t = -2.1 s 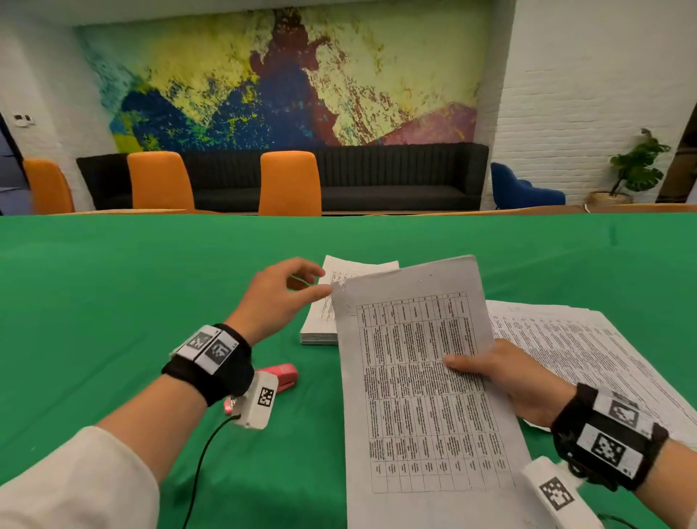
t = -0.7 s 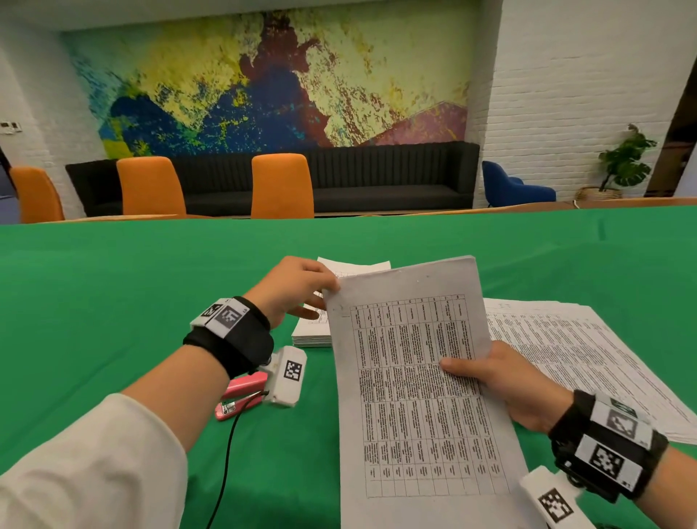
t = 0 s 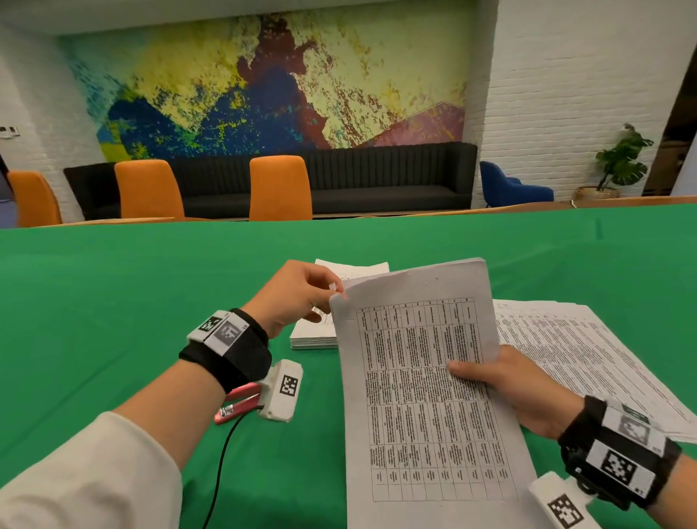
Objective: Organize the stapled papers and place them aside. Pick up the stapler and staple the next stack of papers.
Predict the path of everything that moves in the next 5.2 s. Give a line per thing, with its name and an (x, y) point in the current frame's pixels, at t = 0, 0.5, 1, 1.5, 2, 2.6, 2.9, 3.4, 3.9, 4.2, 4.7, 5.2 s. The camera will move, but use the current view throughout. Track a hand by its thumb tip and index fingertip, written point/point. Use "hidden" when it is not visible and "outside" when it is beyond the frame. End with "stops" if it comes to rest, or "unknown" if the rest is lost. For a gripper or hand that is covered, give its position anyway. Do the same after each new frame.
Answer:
stapled packet of printed tables: (427, 397) (423, 397) (423, 398) (421, 401) (420, 396) (395, 285) (353, 260) (348, 292) stops
printed sheets marked IT: (575, 354) (575, 354) (575, 354) (575, 354) (575, 354) (575, 354) (575, 354) (575, 354) (575, 354) (575, 354) (575, 354) (559, 355)
left hand: (337, 302)/(341, 301) (337, 284)/(333, 284) (336, 285)/(331, 277) (330, 287)/(324, 279) (335, 286)/(334, 285) (340, 308)/(345, 302) (311, 283)/(315, 278) (317, 303)/(304, 306) (306, 343)/(306, 322) (307, 346)/(305, 324) (408, 314)/(405, 317) (497, 351)/(493, 354)
right hand: (453, 365)/(443, 361) (452, 366)/(440, 361) (453, 369)/(440, 363) (450, 370)/(438, 360) (447, 364)/(434, 355) (425, 275)/(416, 267) (392, 289)/(394, 288) (385, 318)/(398, 317) (378, 334)/(396, 324) (380, 337)/(390, 326) (559, 313)/(578, 311) (603, 360)/(611, 363)

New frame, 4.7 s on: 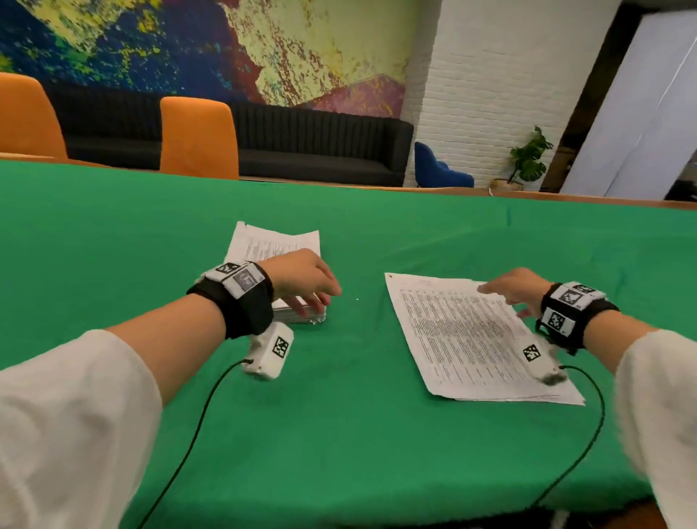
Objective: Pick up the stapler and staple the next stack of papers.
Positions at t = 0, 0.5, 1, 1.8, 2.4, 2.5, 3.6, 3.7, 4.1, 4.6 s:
printed sheets marked IT: (468, 333) (480, 332) (437, 326) (364, 416) stops
pink stapler: (141, 383) (141, 383) (140, 382) (140, 381) (212, 392) (211, 387) (267, 346) (267, 345) (294, 338) (304, 357)
left hand: (337, 288)/(334, 291) (422, 327)/(417, 329) (339, 275)/(315, 216) (166, 374)/(162, 337) (188, 365)/(236, 367) (209, 351)/(217, 324) (262, 352)/(260, 334) (261, 353)/(260, 335) (285, 344)/(283, 326) (291, 359)/(307, 345)
right hand: (477, 291)/(492, 289) (509, 333)/(514, 336) (489, 302)/(473, 290) (301, 394)/(278, 361) (289, 432)/(249, 400) (289, 432)/(247, 402) (333, 428)/(311, 360) (330, 428)/(297, 381) (312, 454)/(276, 398) (327, 460)/(332, 373)

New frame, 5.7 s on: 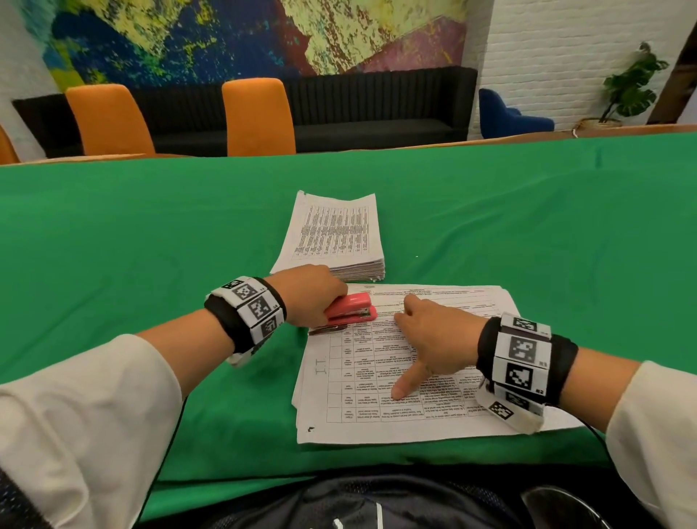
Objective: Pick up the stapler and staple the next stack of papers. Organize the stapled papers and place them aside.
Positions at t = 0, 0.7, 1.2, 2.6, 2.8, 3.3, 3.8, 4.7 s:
printed sheets marked IT: (423, 360) (423, 360) (423, 360) (423, 360) (423, 360) (423, 360) (431, 357) (327, 151)
pink stapler: (344, 311) (324, 292) (325, 261) (256, 328) (264, 333) (265, 334) (256, 333) hidden
left hand: (330, 310)/(332, 305) (330, 313)/(316, 296) (350, 266)/(315, 267) (248, 351)/(236, 319) (279, 340)/(267, 331) (279, 337)/(265, 332) (271, 332)/(252, 334) (279, 159)/(277, 133)
right hand: (391, 398)/(405, 333) (365, 317)/(374, 304) (340, 282)/(331, 304) (603, 527)/(604, 527) outside (416, 319)/(414, 280) (424, 331)/(414, 283) (432, 157)/(423, 139)

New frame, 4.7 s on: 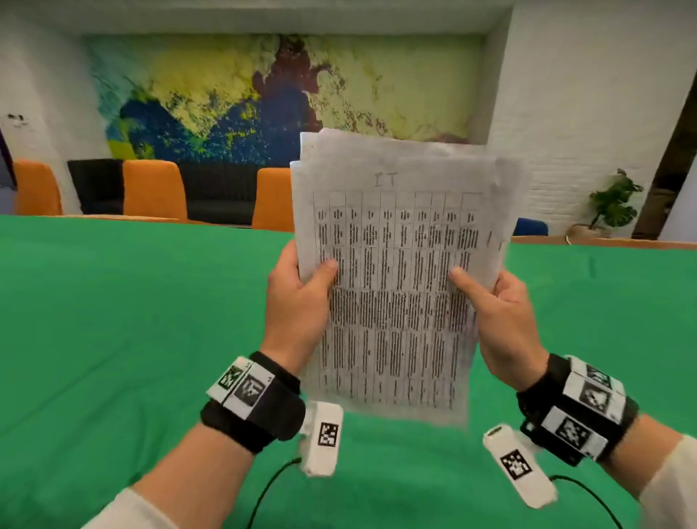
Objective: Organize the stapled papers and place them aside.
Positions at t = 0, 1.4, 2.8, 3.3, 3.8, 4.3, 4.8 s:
printed sheets marked IT: (395, 281) (406, 295) (396, 299) (390, 317) (394, 332) (407, 407) (408, 419)
pink stapler: hidden hidden (260, 414) (256, 410) (253, 407) (250, 405) (279, 309)
left hand: (330, 260)/(331, 240) (342, 258)/(339, 261) (340, 223)/(334, 213) (343, 288)/(341, 272) (337, 304)/(342, 290) (269, 398)/(235, 407) (292, 322)/(274, 297)
right hand: (456, 271)/(448, 256) (432, 278)/(428, 268) (435, 238)/(422, 235) (418, 290)/(411, 277) (422, 308)/(412, 304) (427, 379)/(418, 381) (424, 388)/(416, 388)

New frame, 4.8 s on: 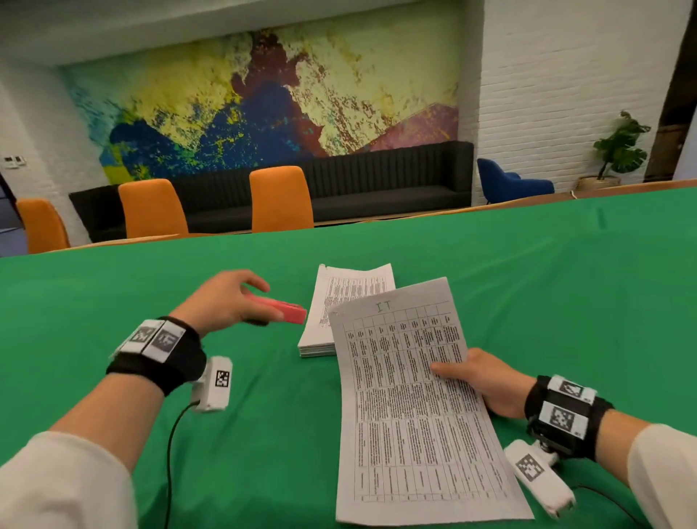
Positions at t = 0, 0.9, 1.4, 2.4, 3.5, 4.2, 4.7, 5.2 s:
printed sheets marked IT: (414, 400) (419, 402) (416, 400) (414, 385) (354, 300) stops
pink stapler: (272, 310) (341, 280) (331, 294) (259, 391) (259, 391) (259, 391) (259, 391) (247, 398)
left hand: (290, 320)/(271, 298) (342, 272)/(338, 274) (333, 284)/(333, 295) (311, 345)/(298, 330) (308, 310)/(306, 313) (316, 351)/(321, 323) (317, 353)/(321, 326) (281, 372)/(262, 370)
right hand: (433, 367)/(425, 368) (435, 367)/(427, 368) (434, 368)/(428, 368) (437, 354)/(427, 360) (381, 318)/(395, 315) (386, 342)/(390, 329) (383, 339)/(391, 330) (365, 337)/(371, 336)

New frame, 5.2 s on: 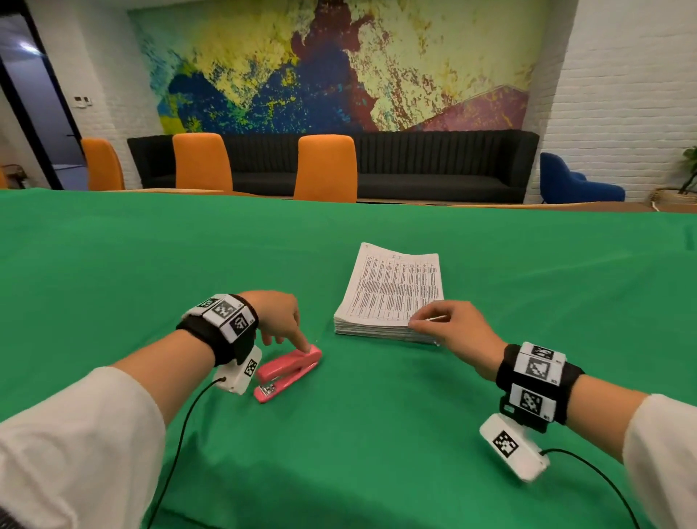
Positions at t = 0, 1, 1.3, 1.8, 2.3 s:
pink stapler: (288, 372) (500, 316) (493, 308) (489, 313) (489, 313)
left hand: (315, 347)/(295, 341) (432, 294)/(434, 295) (400, 312)/(406, 302) (352, 282)/(336, 289) (351, 293)/(342, 302)
right hand: (408, 327)/(414, 326) (475, 295)/(485, 315) (467, 295)/(479, 308) (442, 279)/(449, 287) (426, 289)/(434, 299)

